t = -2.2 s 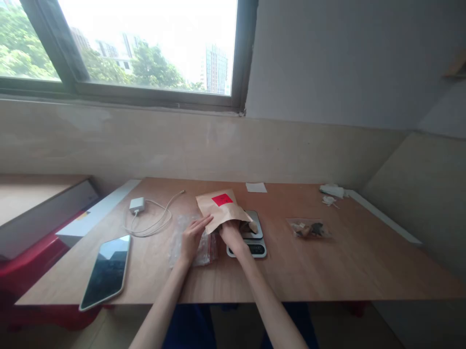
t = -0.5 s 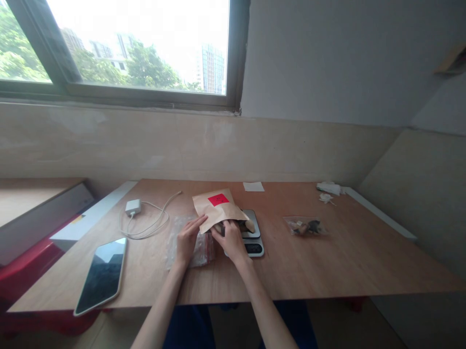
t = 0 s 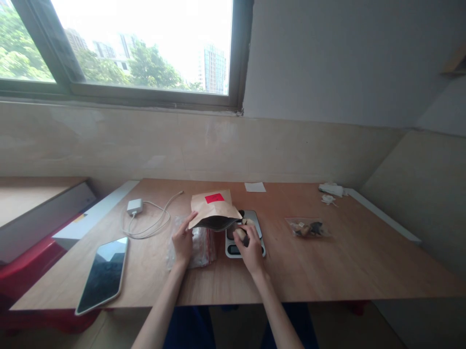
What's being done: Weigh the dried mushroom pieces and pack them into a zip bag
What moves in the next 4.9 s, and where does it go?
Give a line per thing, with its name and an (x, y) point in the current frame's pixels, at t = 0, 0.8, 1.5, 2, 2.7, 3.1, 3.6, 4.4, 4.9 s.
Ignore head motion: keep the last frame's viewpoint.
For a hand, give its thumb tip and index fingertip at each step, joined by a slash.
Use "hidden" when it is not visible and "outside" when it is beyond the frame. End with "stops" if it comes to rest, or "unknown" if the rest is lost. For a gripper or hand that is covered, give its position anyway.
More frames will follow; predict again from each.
round pale mushroom pieces: (240, 234) (237, 229) (234, 225) stops
right hand: (237, 233)/(237, 227) (228, 225)/(229, 220) (259, 229)/(260, 231) (250, 235)/(248, 235) (249, 231)/(241, 224) (222, 233)/(209, 226) (204, 215)/(200, 209) (212, 224)/(206, 218) (214, 234)/(207, 230)

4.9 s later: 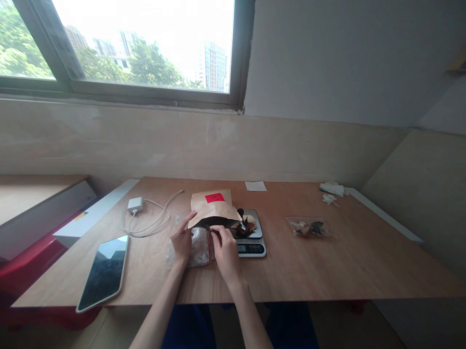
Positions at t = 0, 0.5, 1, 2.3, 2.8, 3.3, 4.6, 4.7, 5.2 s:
brown paper pouch with red label: (214, 208) (209, 199) (209, 179) stops
clear zip bag: hidden hidden hidden (220, 264) (222, 276) (213, 238) (220, 234) (219, 234) (216, 231)
flat brown mushroom slice: hidden (253, 240) (278, 245) stops
dark brown mushroom pieces: hidden (244, 231) (244, 231) (244, 231) (244, 231) (244, 231) (226, 235) (223, 233) (222, 235)
left hand: (189, 230)/(195, 213) (191, 203)/(191, 198) (189, 191)/(185, 192) (222, 255)/(218, 264) (223, 254)/(224, 258) (200, 232)/(204, 239) (209, 227)/(207, 236) (208, 227)/(207, 236) (203, 225)/(203, 235)
right hand: (215, 233)/(208, 229) (256, 244)/(254, 242) (280, 251)/(276, 244) (234, 250)/(231, 242) (227, 254)/(222, 245) (258, 245)/(252, 240) (228, 241)/(226, 235) (225, 240)/(222, 231) (243, 223)/(234, 218)

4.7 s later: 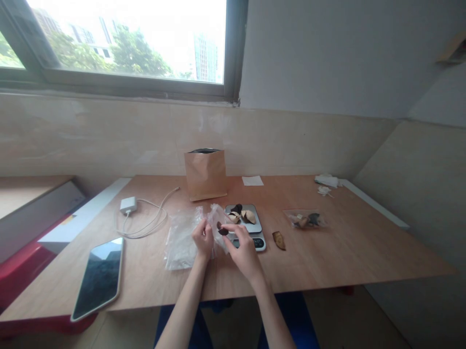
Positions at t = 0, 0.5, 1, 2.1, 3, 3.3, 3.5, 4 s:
clear zip bag: (218, 231) (215, 228) (215, 226) (212, 223) (212, 220) (213, 220) (212, 220) (208, 212)
blackish mushroom piece: (237, 208) (237, 208) (237, 209) (213, 211) (211, 220) (211, 220) (211, 220) hidden
round pale mushroom pieces: (234, 218) (234, 218) (234, 218) (234, 218) (232, 215) (231, 217) (234, 214) (208, 213)
left hand: (207, 224)/(207, 234) (201, 223)/(202, 233) (202, 221)/(204, 231) (205, 219)/(207, 229) (200, 219)/(203, 229) (201, 219)/(203, 229) (201, 219)/(203, 229) (202, 218)/(207, 223)
right hand: (225, 237)/(222, 229) (242, 219)/(233, 214) (240, 205)/(236, 205) (217, 213)/(208, 214) (232, 214)/(228, 211) (231, 222)/(227, 215) (232, 216)/(232, 209) (204, 212)/(208, 210)

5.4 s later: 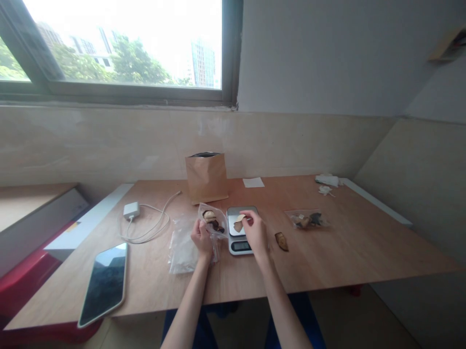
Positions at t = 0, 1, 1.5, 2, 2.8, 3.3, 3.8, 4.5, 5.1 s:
clear zip bag: (213, 221) (218, 222) (240, 236) (240, 256) (241, 258) (243, 260) stops
pale mushroom slices: (239, 222) (219, 222) hidden hidden hidden hidden hidden hidden hidden
left hand: (202, 221)/(205, 231) (208, 225)/(213, 233) (221, 226)/(227, 229) (215, 242)/(220, 243) (218, 244)/(222, 246) (221, 245)/(224, 248) (221, 245)/(223, 249) (227, 247)/(229, 246) (226, 246)/(232, 245)
right hand: (246, 219)/(240, 213) (224, 238)/(235, 220) (258, 231)/(252, 230) (267, 238)/(257, 248) (266, 240)/(262, 240) (270, 241)/(262, 240) (270, 243)/(262, 243) stops

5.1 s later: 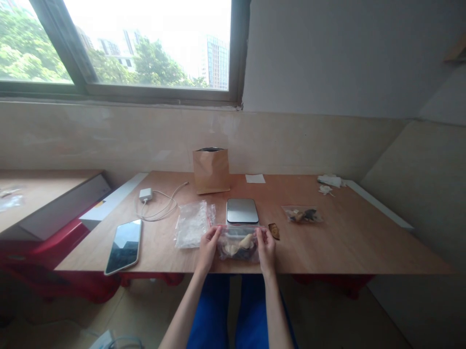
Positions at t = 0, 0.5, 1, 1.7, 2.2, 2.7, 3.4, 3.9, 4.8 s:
left hand: (222, 228)/(228, 228) (221, 228)/(225, 230) (220, 228)/(225, 230) (225, 230)/(227, 230) (225, 230)/(225, 232) (230, 233)/(230, 233) (229, 234)/(230, 234) (230, 235)/(232, 234) (230, 235)/(230, 238)
right hand: (258, 229)/(255, 230) (253, 231)/(251, 230) (253, 230)/(251, 229) (254, 231)/(251, 230) (254, 233)/(252, 232) (252, 233)/(250, 232) (251, 235)/(250, 236) (248, 235)/(245, 234) (245, 235)/(242, 235)

